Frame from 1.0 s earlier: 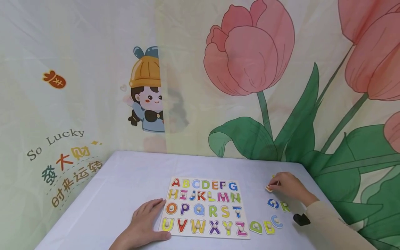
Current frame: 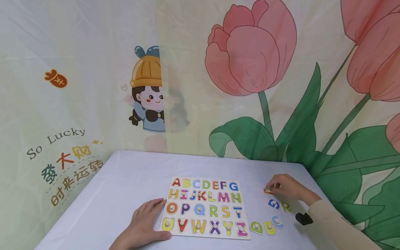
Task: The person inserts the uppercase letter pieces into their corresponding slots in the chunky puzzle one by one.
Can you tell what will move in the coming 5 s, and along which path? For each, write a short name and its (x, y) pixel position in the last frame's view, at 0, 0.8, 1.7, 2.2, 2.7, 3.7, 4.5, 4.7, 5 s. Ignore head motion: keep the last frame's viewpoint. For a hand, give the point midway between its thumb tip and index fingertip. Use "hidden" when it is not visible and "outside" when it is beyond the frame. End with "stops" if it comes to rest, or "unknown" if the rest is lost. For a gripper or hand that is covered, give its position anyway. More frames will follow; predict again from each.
orange letter E piece: (267, 191) (267, 192) (237, 192) (221, 186) (216, 185) stops
right hand: (267, 192) (266, 192) (234, 193) (219, 186) (214, 185) (213, 185) (260, 177) (274, 177) (278, 177)

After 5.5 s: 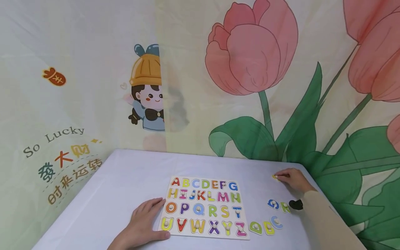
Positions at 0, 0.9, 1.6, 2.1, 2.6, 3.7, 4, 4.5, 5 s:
yellow letter S piece: (276, 177) (263, 189) (236, 204) (225, 208) stops
right hand: (277, 179) (262, 189) (235, 202) (224, 208) (223, 211) (222, 212) (232, 210) (257, 225) (253, 228)

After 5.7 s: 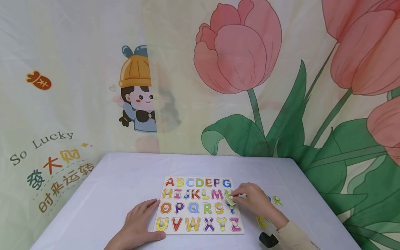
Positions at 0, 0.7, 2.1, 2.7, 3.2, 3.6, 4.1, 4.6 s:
green letter D piece: (229, 199) (200, 183) stops
yellow letter B piece: (262, 222) (262, 222) (262, 222) (262, 222) (261, 222) (260, 221) (228, 197) (197, 186)
right hand: (229, 199) (202, 183) (207, 185) (249, 208) (259, 223) (258, 221) (226, 198) (195, 187)

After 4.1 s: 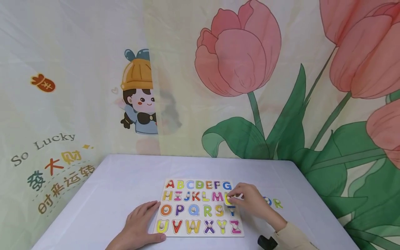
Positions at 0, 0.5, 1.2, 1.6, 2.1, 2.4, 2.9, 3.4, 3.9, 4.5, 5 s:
yellow letter B piece: (228, 199) (198, 188) (180, 185) stops
light blue letter C piece: (270, 218) (270, 218) (270, 218) (270, 218) (270, 218) (270, 218) (270, 218) (270, 218) (269, 218) (253, 210) (219, 195)
right hand: (226, 200) (195, 189) (179, 183) (178, 184) (179, 184) (189, 186) (231, 199) (265, 216) (267, 219) (250, 211) (217, 196)

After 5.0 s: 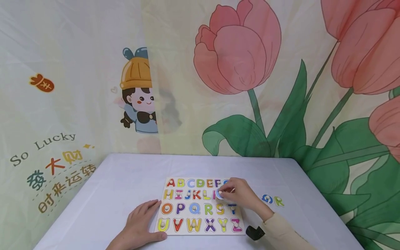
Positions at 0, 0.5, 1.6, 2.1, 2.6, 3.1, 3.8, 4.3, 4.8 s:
light blue letter C piece: (220, 193) (201, 185) (190, 183) stops
dark blue letter G piece: (267, 199) (267, 199) (267, 199) (267, 199) (267, 199) (267, 199) (265, 198) (260, 200) (255, 201)
right hand: (218, 194) (198, 185) (188, 183) (188, 183) (209, 185) (258, 198) (266, 200) (259, 200) (253, 202)

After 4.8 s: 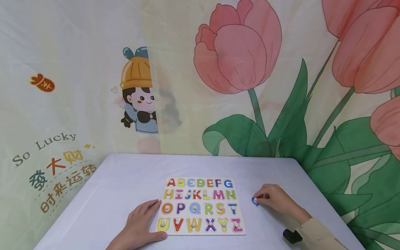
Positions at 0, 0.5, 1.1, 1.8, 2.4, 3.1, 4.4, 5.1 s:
dark blue letter G piece: (256, 201) (254, 200) (244, 191) (228, 183) stops
green letter R piece: (279, 201) (279, 201) (279, 201) (279, 201) (279, 201) (279, 201) (279, 200) (250, 201)
right hand: (253, 202) (254, 202) (242, 192) (226, 182) (225, 184) (255, 186) (277, 201) (249, 201)

